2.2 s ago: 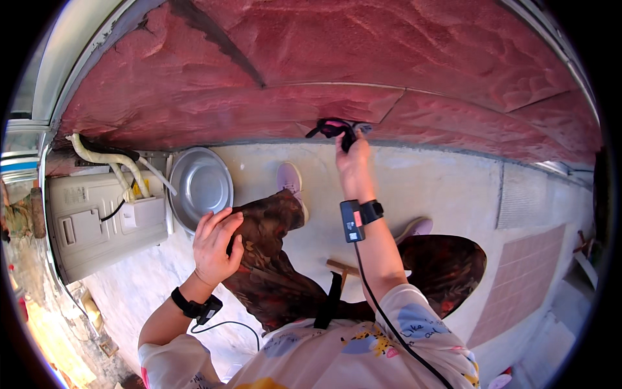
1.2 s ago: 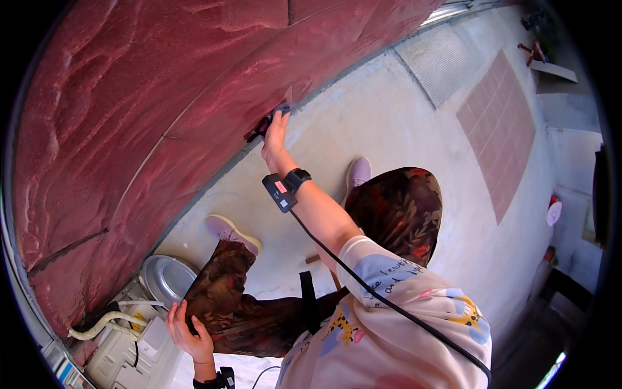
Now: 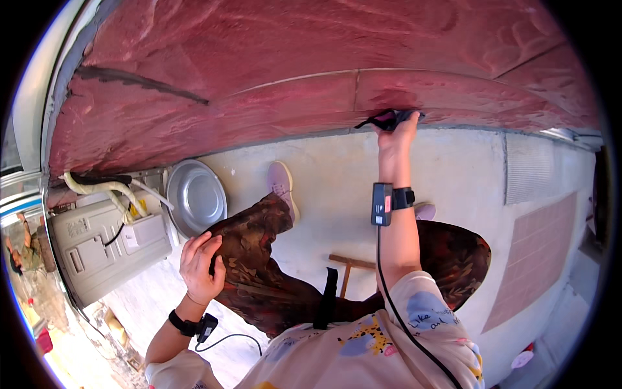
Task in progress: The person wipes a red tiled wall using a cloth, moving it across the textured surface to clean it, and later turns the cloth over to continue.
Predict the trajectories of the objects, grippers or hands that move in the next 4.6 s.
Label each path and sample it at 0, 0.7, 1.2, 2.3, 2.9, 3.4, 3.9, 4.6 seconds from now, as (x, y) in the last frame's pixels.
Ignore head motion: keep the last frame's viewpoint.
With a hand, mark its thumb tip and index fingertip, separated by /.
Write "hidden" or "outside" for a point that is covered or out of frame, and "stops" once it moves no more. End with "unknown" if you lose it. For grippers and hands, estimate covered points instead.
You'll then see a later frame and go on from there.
gray and pink cloth with black trim: (391, 119) (303, 127) (301, 134) (421, 101) (511, 103) (523, 76) (550, 59) (562, 69)
left hand: (216, 256)/(217, 240) (213, 262)/(213, 247) (217, 262)/(217, 247) (215, 247)/(214, 230) (220, 237)/(221, 220) (235, 226)/(233, 208) (235, 217)/(238, 200) (248, 207)/(253, 189)
right hand: (418, 114)/(403, 106) (341, 119)/(310, 111) (330, 124)/(305, 120) (420, 102)/(414, 91) (510, 98)/(511, 99) (510, 71)/(533, 72) unknown

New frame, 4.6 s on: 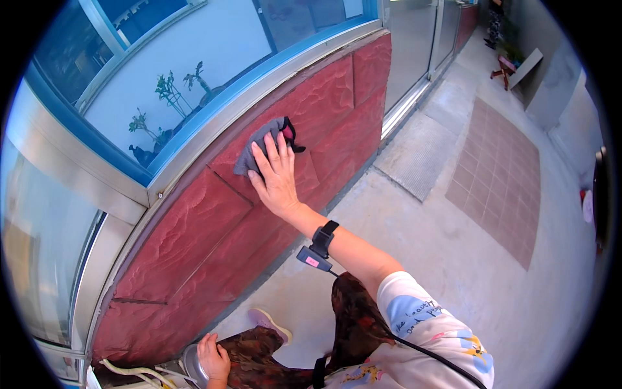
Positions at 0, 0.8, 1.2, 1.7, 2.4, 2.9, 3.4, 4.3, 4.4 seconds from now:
gray and pink cloth with black trim: (266, 145) (382, 43) (369, 92) (388, 88) (368, 105) (385, 93) (364, 112) (379, 124) (378, 127)
left hand: (219, 349)/(216, 338) (221, 336)/(217, 325) (219, 337)/(214, 323) (221, 339)/(217, 328) (222, 333)/(219, 322) (224, 331)/(221, 321) (224, 330)/(222, 320) (227, 335)/(223, 324) (227, 336)/(223, 325)
right hand: (261, 164)/(264, 135) (390, 35)/(396, 33) (370, 90)/(380, 88) (380, 88)/(385, 86) (365, 106)/(373, 102) (385, 89)/(389, 87) (368, 105)/(377, 96) (380, 117)/(381, 114) (381, 120)/(379, 116)

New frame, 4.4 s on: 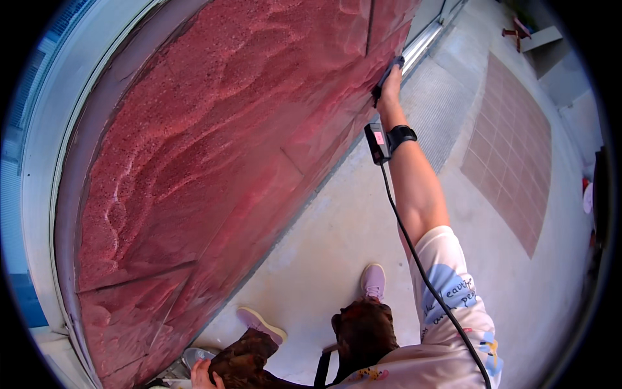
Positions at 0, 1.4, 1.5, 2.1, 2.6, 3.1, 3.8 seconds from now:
gray and pink cloth with black trim: (388, 77) (299, 133) (330, 106) (259, 148) (166, 210) (133, 295) (104, 331)
left hand: (216, 372)/(209, 360) (218, 385)/(207, 376) (218, 384)/(207, 374) (216, 388)/(206, 380) outside/(208, 386) outside/(207, 388) outside
right hand: (394, 67)/(390, 62) (294, 128)/(318, 103) (328, 95)/(347, 75) (239, 159)/(272, 112) (164, 236)/(149, 205) (141, 311)/(118, 300) (128, 341)/(110, 350)

